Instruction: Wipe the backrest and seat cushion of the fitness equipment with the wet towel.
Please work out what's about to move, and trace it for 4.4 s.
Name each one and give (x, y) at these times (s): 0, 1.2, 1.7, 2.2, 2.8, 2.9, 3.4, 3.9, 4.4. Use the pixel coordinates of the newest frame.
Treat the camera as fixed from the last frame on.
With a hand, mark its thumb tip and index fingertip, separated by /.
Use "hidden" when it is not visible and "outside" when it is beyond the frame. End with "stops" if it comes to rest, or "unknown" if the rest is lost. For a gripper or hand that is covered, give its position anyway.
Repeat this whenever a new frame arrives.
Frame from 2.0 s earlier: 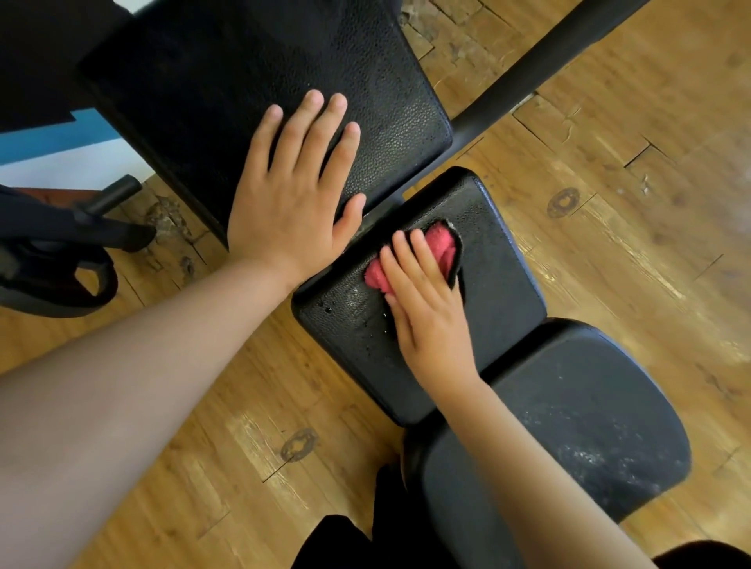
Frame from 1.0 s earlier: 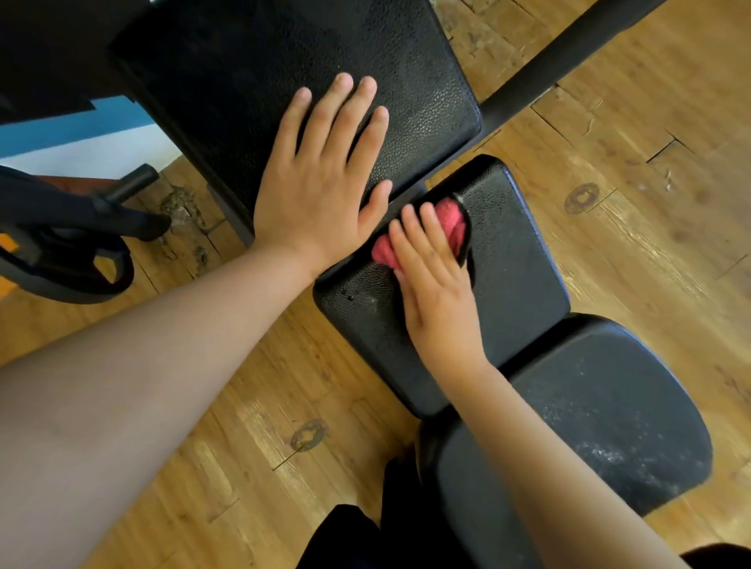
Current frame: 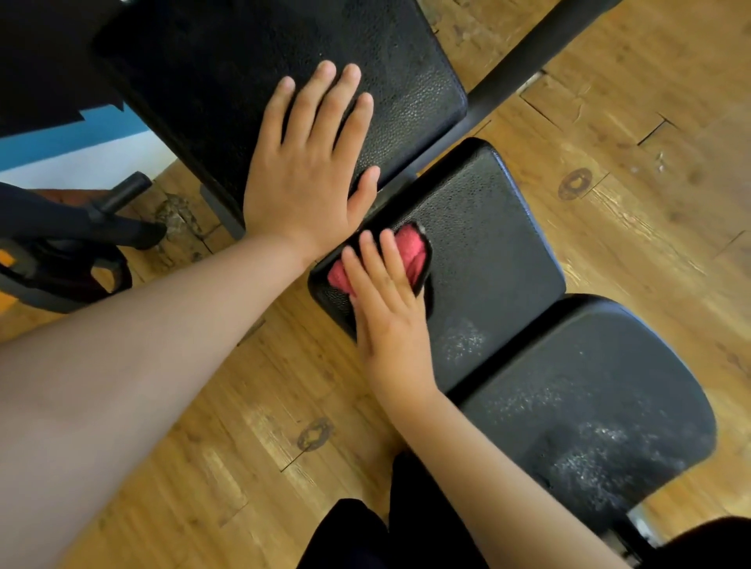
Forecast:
pink towel with black trim: (383, 260) (399, 282) (432, 271) (477, 269) (484, 303) (475, 316) (488, 323) (496, 315) (529, 312)
right hand: (362, 293)/(352, 248) (385, 308)/(374, 268) (414, 300)/(402, 261) (451, 290)/(457, 250) (457, 321)/(468, 282) (447, 337)/(455, 296) (458, 337)/(470, 299) (471, 328)/(484, 290) (499, 325)/(523, 287)

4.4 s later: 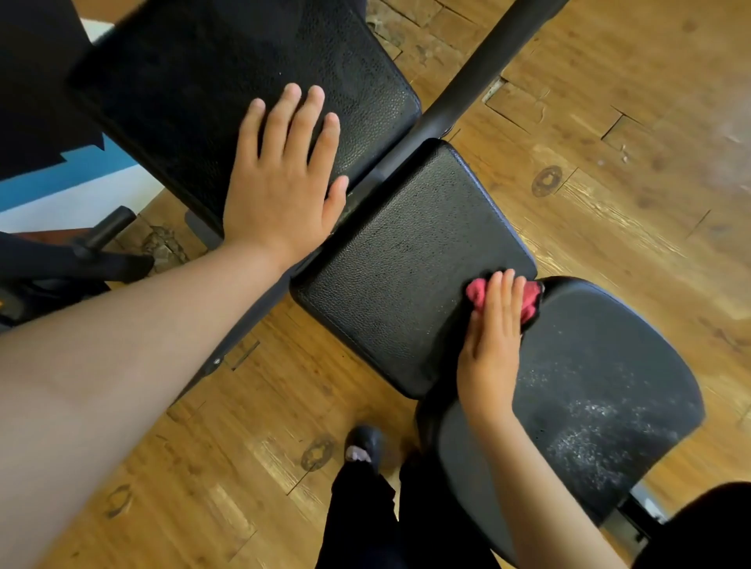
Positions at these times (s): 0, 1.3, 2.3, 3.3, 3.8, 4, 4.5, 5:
pink towel with black trim: (505, 297) (453, 338) (406, 344) (391, 341) (492, 379) (548, 393) (617, 342) (592, 281)
left hand: (340, 170)/(323, 108) (428, 272)/(451, 223) (430, 270)/(452, 223) (431, 271)/(450, 224) (433, 271)/(450, 223) (430, 271)/(445, 224) (517, 269)/(522, 228) (523, 270)/(513, 233)
right hand: (479, 312)/(497, 274) (425, 358)/(448, 314) (370, 354)/(408, 321) (368, 372)/(379, 316) (467, 391)/(482, 353) (517, 400)/(535, 367) (590, 354)/(601, 318) (562, 280)/(568, 261)

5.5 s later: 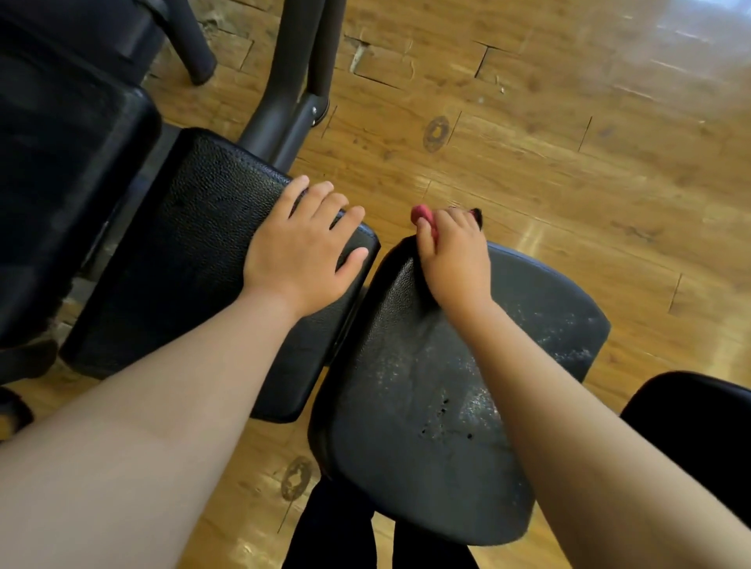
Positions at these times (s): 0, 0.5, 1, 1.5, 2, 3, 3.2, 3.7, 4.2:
pink towel with black trim: (441, 221) (500, 231) (505, 257) (515, 256) (491, 259) (419, 228) (424, 229) (423, 241) (423, 247)
right hand: (420, 218)/(421, 229) (478, 232)/(479, 215) (475, 262)/(492, 230) (483, 258)/(507, 228) (458, 262)/(480, 229) (390, 236)/(389, 244) (387, 250)/(389, 243) (388, 251)/(393, 244) (389, 269)/(391, 249)

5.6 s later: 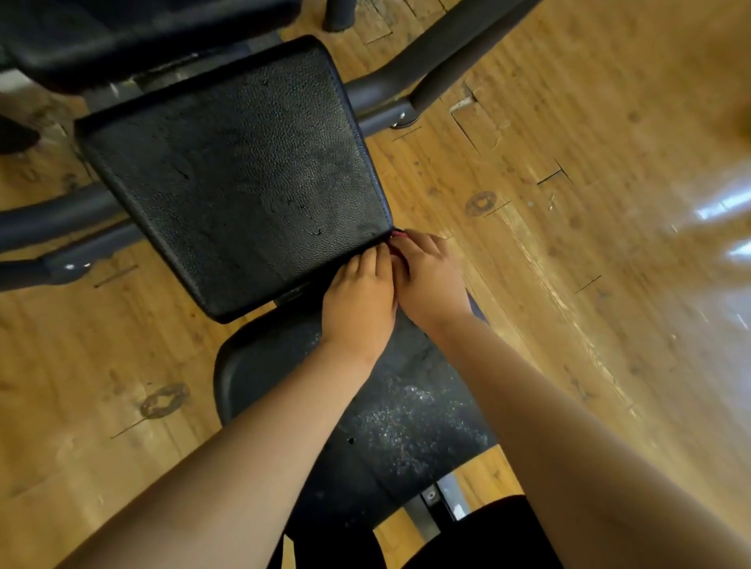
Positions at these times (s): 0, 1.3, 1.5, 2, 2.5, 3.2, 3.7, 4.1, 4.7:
pink towel with black trim: (398, 238) (233, 339) (211, 368) (174, 434) (207, 400) (260, 515) (303, 557) outside (413, 523)
left hand: (383, 309)/(373, 260) (238, 424)/(225, 364) (217, 424)/(222, 392) (152, 413)/(172, 395) (221, 377)/(202, 357) (249, 500)/(247, 499) (288, 545)/(279, 531) outside/(332, 554) (407, 531)/(429, 535)
right hand: (392, 257)/(390, 243) (222, 373)/(227, 345) (209, 406)/(207, 372) (178, 438)/(192, 416) (208, 424)/(200, 412) (272, 535)/(280, 516) outside/(324, 555) (351, 567)/outside (432, 519)/(421, 509)

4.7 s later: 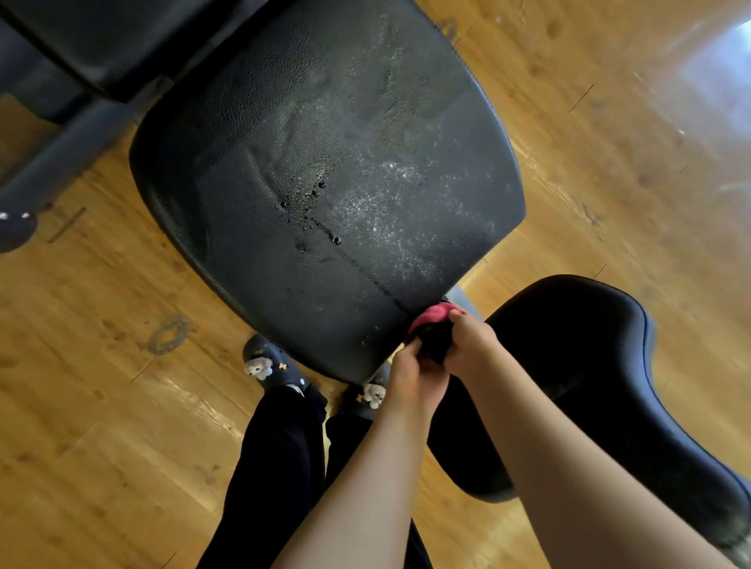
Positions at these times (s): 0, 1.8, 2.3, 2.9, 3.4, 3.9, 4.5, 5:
pink towel with black trim: (434, 327) (539, 196) (516, 139) outside (386, 2) (379, 36) (423, 40) (451, 66)
left hand: (429, 338)/(451, 327) (547, 151)/(567, 126) (520, 101)/(522, 114) outside outside (339, 1)/outside (355, 10)/outside (356, 15)/outside
right hand: (453, 323)/(439, 313) (524, 191)/(513, 182) (516, 136)/(506, 128) outside (380, 65)/outside (375, 77)/(377, 24) (428, 98)/(445, 25) (446, 126)/(472, 52)

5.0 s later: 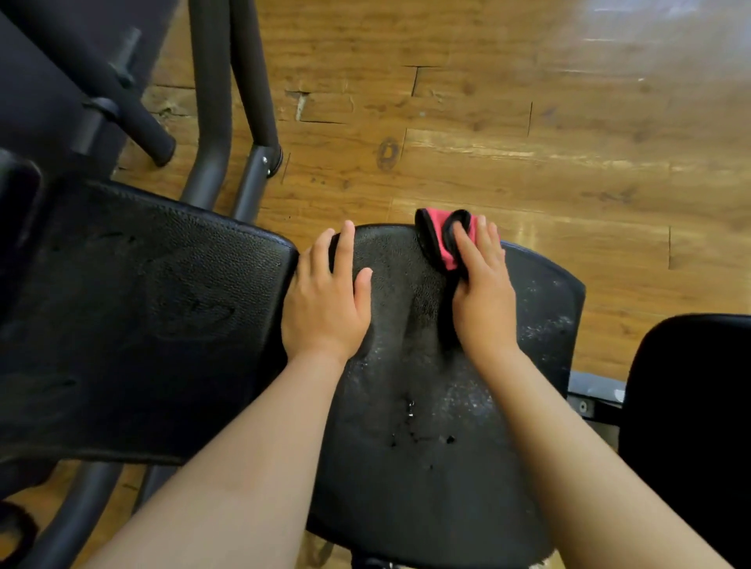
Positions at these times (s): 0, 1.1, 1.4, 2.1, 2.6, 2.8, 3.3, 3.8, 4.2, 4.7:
pink towel with black trim: (448, 239) (499, 290) (523, 257) (555, 279) (575, 287) (556, 317) (540, 349) (522, 369) (513, 364) (498, 367)
right hand: (474, 282)/(459, 223) (512, 341)/(504, 278) (531, 305)/(532, 247) (557, 326)/(564, 269) (569, 329)/(583, 280) (554, 368)/(566, 307) (540, 401)/(546, 336) (523, 424)/(532, 356) (517, 424)/(522, 351) (506, 427)/(504, 351)

